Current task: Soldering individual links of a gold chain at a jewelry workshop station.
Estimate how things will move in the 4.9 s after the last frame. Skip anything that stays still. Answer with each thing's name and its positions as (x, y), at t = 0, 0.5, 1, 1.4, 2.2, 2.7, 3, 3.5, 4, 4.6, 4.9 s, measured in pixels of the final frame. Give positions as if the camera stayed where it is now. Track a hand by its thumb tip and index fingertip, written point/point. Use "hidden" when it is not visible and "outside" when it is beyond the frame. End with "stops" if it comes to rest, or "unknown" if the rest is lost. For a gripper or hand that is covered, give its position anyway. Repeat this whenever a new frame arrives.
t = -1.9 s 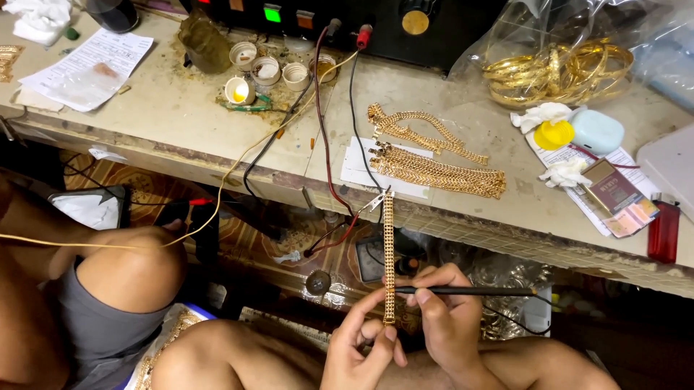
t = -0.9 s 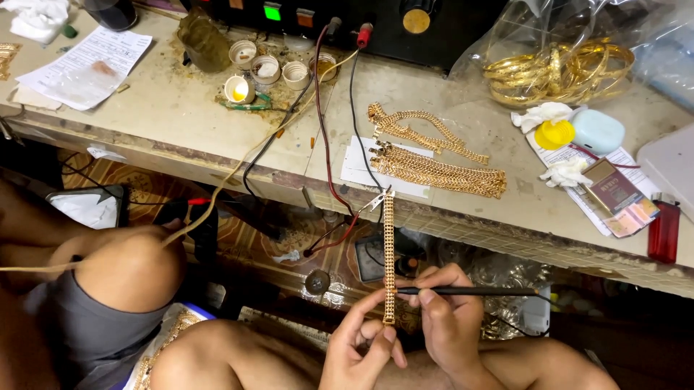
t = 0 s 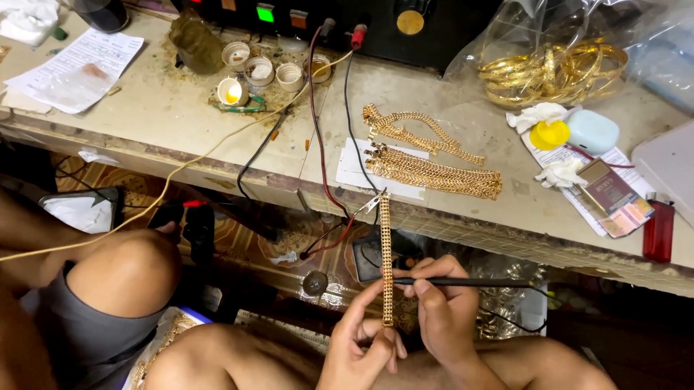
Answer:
black pen-shaped electrode tool: (462, 282) (463, 283) (464, 282) (466, 277) (462, 272) (464, 273) (464, 271) (459, 258) stops
left hand: (389, 339)/(387, 277) (392, 336)/(387, 277) (394, 330)/(388, 278) (394, 337)/(387, 275) (393, 341)/(387, 268) (392, 343)/(389, 270) (393, 339)/(389, 270) (390, 334)/(384, 258) stops
right hand: (419, 281)/(418, 286) (419, 282)/(418, 287) (423, 281)/(422, 285) (424, 275)/(424, 279) (419, 271)/(418, 273) (423, 271)/(424, 275) (424, 268)/(424, 272) (417, 258)/(416, 260) stops

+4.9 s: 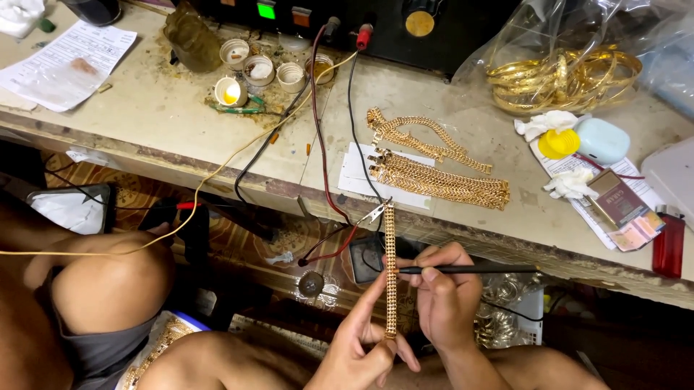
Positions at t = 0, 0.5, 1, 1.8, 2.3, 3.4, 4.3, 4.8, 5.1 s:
right hand: (426, 269)/(426, 271) (425, 264)/(424, 265) (422, 262)/(421, 262) (425, 262)/(426, 261) (423, 255)/(423, 249) (421, 256)/(419, 252) (420, 257)/(418, 252) (418, 250)/(418, 242) (417, 251)/(416, 241)

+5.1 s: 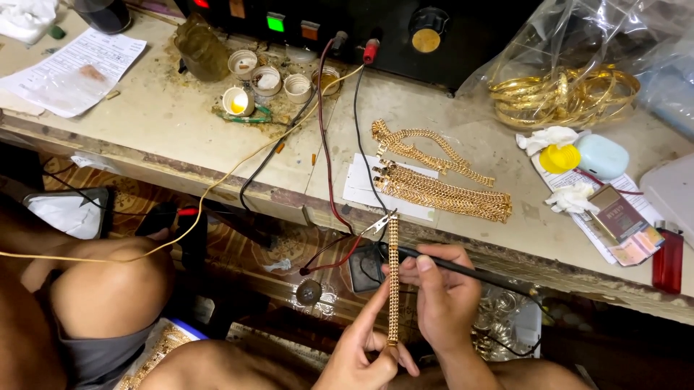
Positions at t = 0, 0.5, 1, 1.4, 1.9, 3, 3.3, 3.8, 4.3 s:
right hand: (420, 261)/(419, 252) (425, 260)/(423, 252) (425, 260)/(422, 253) (424, 256)/(423, 245) (419, 255)/(418, 244) (420, 254)/(420, 244) (424, 249)/(425, 236) (419, 244)/(419, 233) (420, 244)/(420, 232)

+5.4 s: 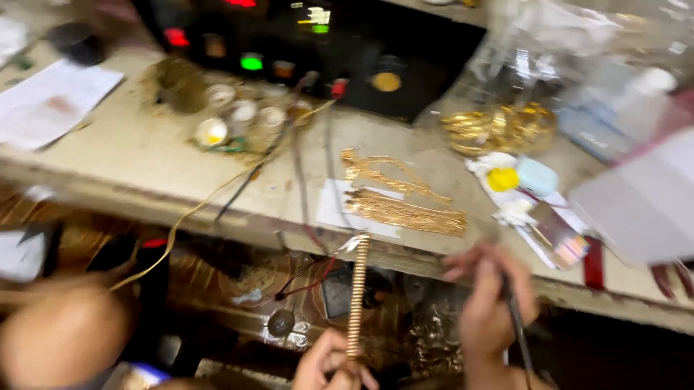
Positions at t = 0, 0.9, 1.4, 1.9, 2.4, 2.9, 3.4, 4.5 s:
black pen-shaped electrode tool: (515, 320) (385, 275) (367, 331) (384, 303) (401, 274) (399, 247) (485, 249) (466, 160)
gold link bracelet: (358, 295) (353, 298) (351, 284) (351, 286) (315, 276) (306, 248) (407, 215) hidden
gold link bracelet: (403, 168) (403, 168) (403, 168) (403, 168) (403, 168) (403, 168) (403, 168) (412, 142)
crumpled white tissue: (514, 212) (400, 266) (346, 291) (365, 332) (508, 205) stops
left hand: (356, 360)/(365, 347) (345, 348)/(347, 357) (341, 354)/(343, 359) (335, 355)/(343, 351) (273, 317)/(286, 314) (250, 283)/(261, 266) (353, 198)/(357, 197) (310, 311)/(316, 307)
right hand: (484, 260)/(483, 245) (364, 246)/(363, 235) (349, 308)/(343, 297) (377, 343)/(370, 333) (365, 268)/(359, 246) (365, 242)/(353, 224) (451, 234)/(452, 218) (446, 126)/(445, 116)

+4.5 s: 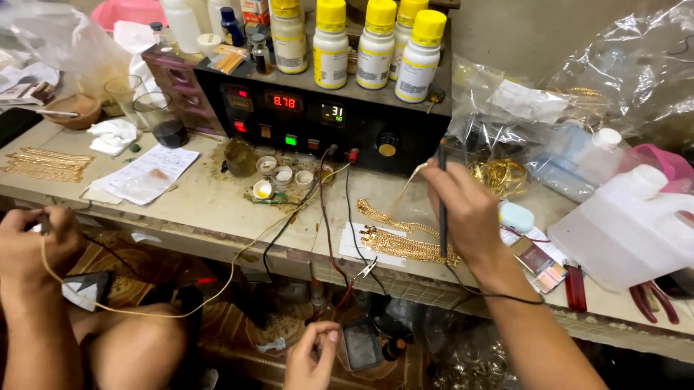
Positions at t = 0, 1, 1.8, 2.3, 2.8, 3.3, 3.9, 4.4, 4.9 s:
black pen-shaped electrode tool: (442, 200) (405, 286) (408, 284) (409, 280) (449, 255) (303, 151) (282, 162) (308, 163) (483, 328)
gold link bracelet: (404, 190) (359, 302) (362, 303) (372, 311) hidden hidden hidden (385, 346) (358, 323)
left hand: (333, 332)/(339, 330) (357, 334)/(369, 325) (357, 344)/(372, 331) (373, 365)/(383, 353) unknown
right hand: (426, 178)/(424, 172) (378, 272)/(372, 267) (380, 271)/(375, 264) (387, 266)/(374, 257) (425, 232)/(422, 214) (285, 159)/(286, 166) (264, 175)/(268, 176) (276, 170)/(279, 167) (462, 322)/(453, 306)

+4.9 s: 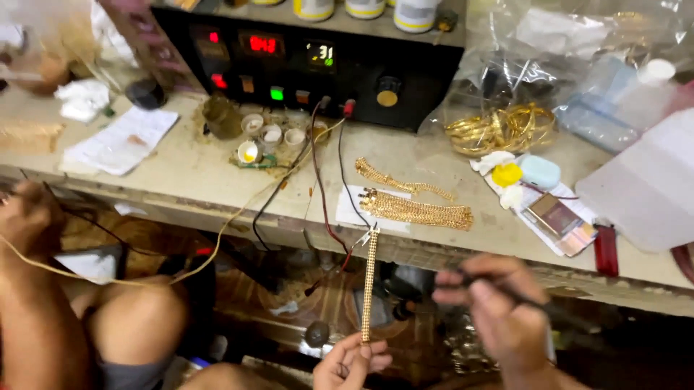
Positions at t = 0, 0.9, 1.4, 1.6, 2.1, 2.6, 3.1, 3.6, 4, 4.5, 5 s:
black pen-shaped electrode tool: (501, 290) (455, 344) (453, 346) (452, 346) (458, 344) (458, 345) (454, 340) (452, 340) (455, 338) (456, 338) (456, 332)
left hand: (30, 195)/(35, 198) (46, 198)/(43, 203) (46, 193)/(45, 203) (45, 192)/(43, 201) (48, 196)/(43, 195) (47, 198)/(46, 199) (43, 199)/(41, 197) (44, 201)/(45, 201) (42, 202)/(42, 196) (50, 198)/(45, 199) (48, 198)/(45, 200)
right hand: (477, 284)/(466, 267) (413, 345)/(414, 346) (411, 345)/(413, 346) (410, 346)/(412, 345) (417, 344)/(417, 346) (419, 345)/(418, 345) (413, 340)/(415, 340) (412, 339)/(413, 339) (418, 336)/(416, 338) (417, 336)/(416, 339) (420, 327)/(417, 329)

